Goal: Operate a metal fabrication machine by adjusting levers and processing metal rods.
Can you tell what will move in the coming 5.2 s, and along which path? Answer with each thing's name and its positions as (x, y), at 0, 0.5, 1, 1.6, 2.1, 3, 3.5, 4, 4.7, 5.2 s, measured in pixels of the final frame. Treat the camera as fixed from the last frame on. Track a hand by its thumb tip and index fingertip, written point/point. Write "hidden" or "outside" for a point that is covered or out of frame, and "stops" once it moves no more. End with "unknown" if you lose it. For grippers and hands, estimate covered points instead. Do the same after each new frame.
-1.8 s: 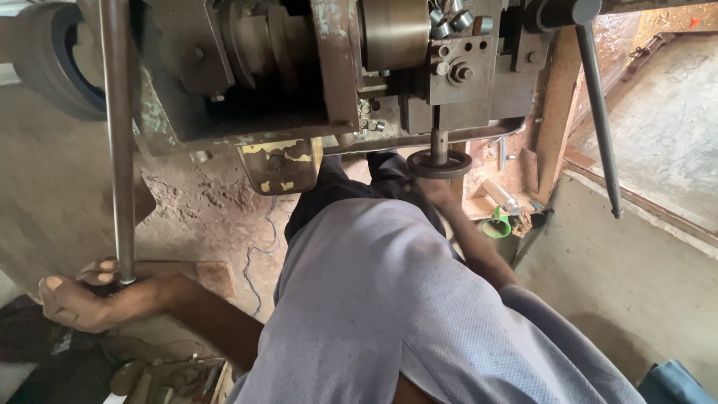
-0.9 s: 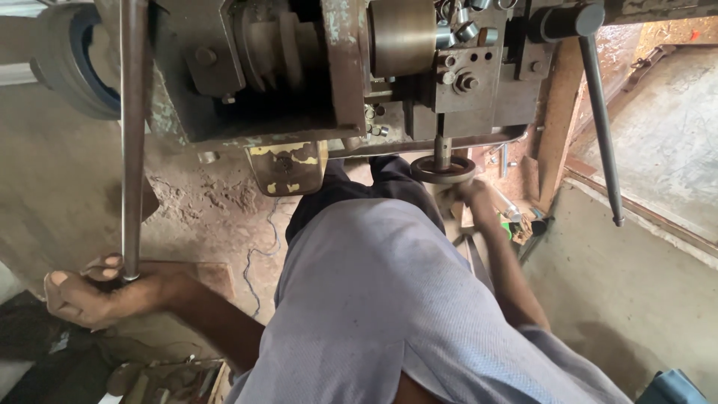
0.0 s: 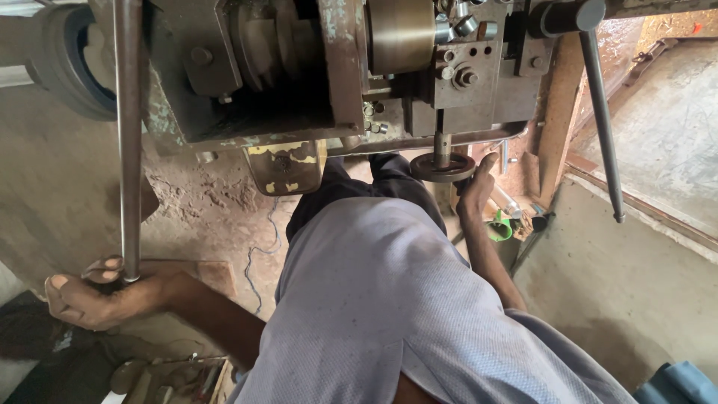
left hand: (94, 270)/(72, 279) (96, 268)/(62, 280) (121, 268)/(94, 287) (97, 268)/(60, 281) (102, 269)/(73, 279) (102, 273)/(71, 285) (100, 268)/(65, 282) (100, 271)/(67, 288) (107, 271)/(72, 285) (109, 270)/(79, 287)
right hand: (496, 157)/(465, 176) (435, 167)/(431, 166) (434, 173)/(425, 166) (420, 181)/(425, 172) (495, 160)/(462, 170) (415, 187)/(417, 195) (430, 186)/(424, 184) (476, 164)/(448, 169) (453, 168)/(441, 175) (421, 188)/(420, 190)

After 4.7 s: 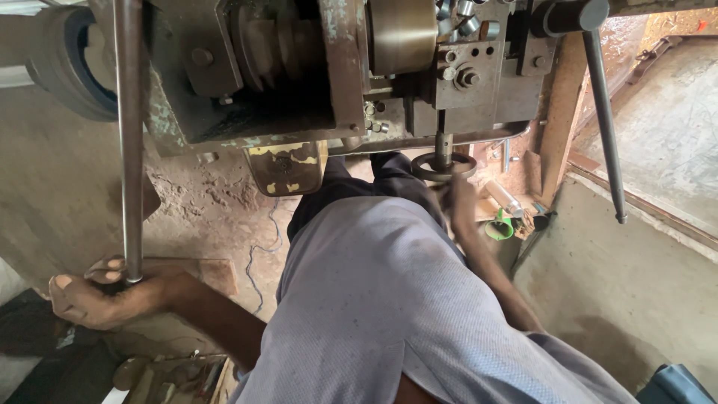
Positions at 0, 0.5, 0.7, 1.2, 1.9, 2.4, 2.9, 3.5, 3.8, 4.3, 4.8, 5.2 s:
left hand: (105, 267)/(70, 281) (108, 266)/(78, 283) (118, 264)/(91, 289) (99, 269)/(61, 283) (96, 270)/(65, 282) (100, 264)/(64, 278) (121, 262)/(91, 284) (102, 265)/(65, 282) (107, 268)/(71, 285) (101, 269)/(71, 285) (107, 263)/(70, 278) (122, 262)/(93, 284)
right hand: (455, 166)/(442, 172) (422, 185)/(421, 187) (430, 172)/(424, 165) (436, 175)/(435, 171) (499, 158)/(463, 172) (447, 161)/(433, 167) (429, 167)/(425, 167) (426, 174)/(428, 168) (485, 164)/(457, 168) (501, 157)/(463, 167) (454, 168)/(448, 172) (432, 167)/(427, 163)

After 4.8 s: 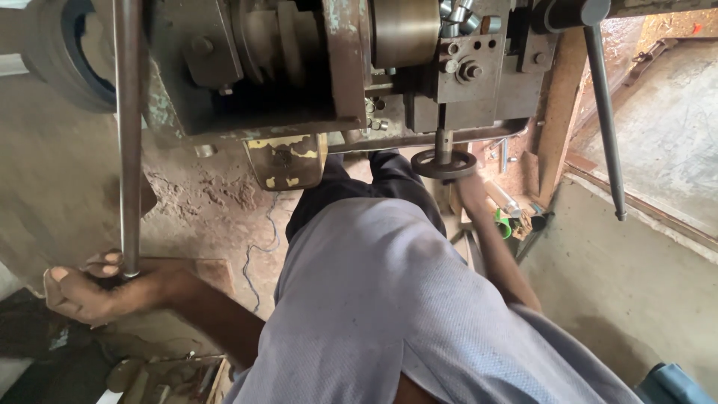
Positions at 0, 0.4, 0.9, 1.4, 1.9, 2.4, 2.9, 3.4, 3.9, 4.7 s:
left hand: (99, 262)/(61, 277) (114, 260)/(85, 283) (98, 261)/(53, 276) (98, 267)/(58, 284) (98, 264)/(62, 278) (99, 266)/(63, 276) (100, 264)/(57, 276) (94, 265)/(56, 280) (90, 267)/(58, 278) (110, 264)/(78, 281)
right hand: (450, 168)/(443, 172) (428, 167)/(423, 164) (440, 174)/(434, 163) (494, 161)/(457, 172) (463, 165)/(445, 177) (429, 189)/(419, 189) (422, 184)/(418, 185) (461, 169)/(446, 180) (492, 156)/(460, 172) (411, 179)/(412, 176)

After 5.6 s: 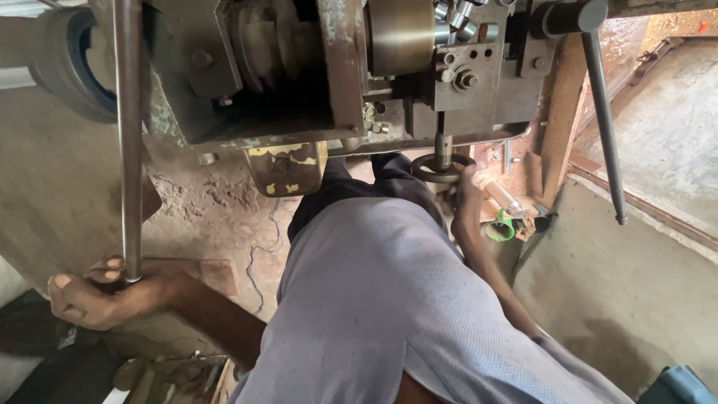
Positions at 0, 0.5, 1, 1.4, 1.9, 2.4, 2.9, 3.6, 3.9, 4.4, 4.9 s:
long steel lever: (130, 140) (130, 144) (134, 143) (146, 145) (130, 143) (129, 145) (132, 144) (137, 141) (130, 138) stops
left hand: (101, 268)/(62, 280) (103, 269)/(63, 285) (105, 268)/(69, 282) (132, 263)/(96, 283) (100, 270)/(68, 287) (106, 271)/(67, 285) (107, 269)/(74, 287) (124, 264)/(94, 286) (111, 261)/(70, 275) (100, 269)/(63, 282) (103, 272)/(61, 282)
right hand: (465, 169)/(450, 166) (495, 157)/(460, 172) (443, 175)/(438, 174) (430, 171)/(427, 166) (449, 177)/(443, 165) (492, 161)/(459, 158) (496, 157)/(461, 169) (414, 179)/(421, 181) (413, 174)/(415, 169) (430, 177)/(423, 185) (496, 158)/(460, 175)

